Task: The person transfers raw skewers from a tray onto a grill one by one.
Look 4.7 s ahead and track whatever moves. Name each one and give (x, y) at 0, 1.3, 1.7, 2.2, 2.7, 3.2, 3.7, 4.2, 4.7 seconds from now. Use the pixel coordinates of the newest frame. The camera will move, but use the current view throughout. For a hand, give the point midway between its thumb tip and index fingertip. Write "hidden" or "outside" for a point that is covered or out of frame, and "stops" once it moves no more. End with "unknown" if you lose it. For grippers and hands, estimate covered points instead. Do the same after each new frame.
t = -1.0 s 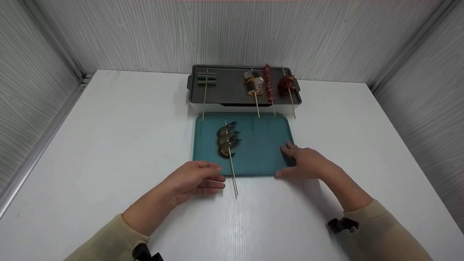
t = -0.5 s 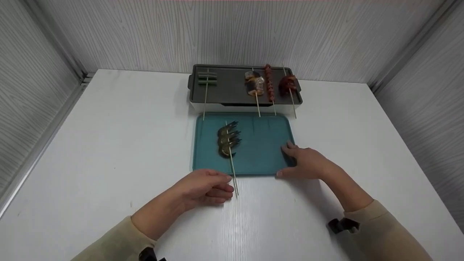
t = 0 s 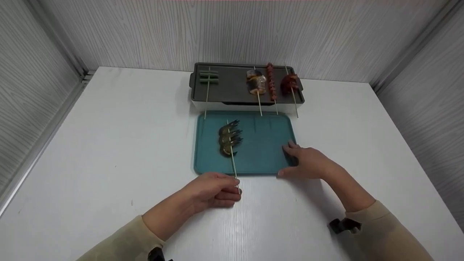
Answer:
raw shrimp skewer: (231, 141) (231, 140) (233, 134) (231, 105) (234, 79) (233, 75) (234, 79) (233, 81) (233, 83)
left hand: (236, 180) (233, 172) (232, 169) (229, 144) (233, 115) (235, 104) (236, 104) (236, 104) (231, 111)

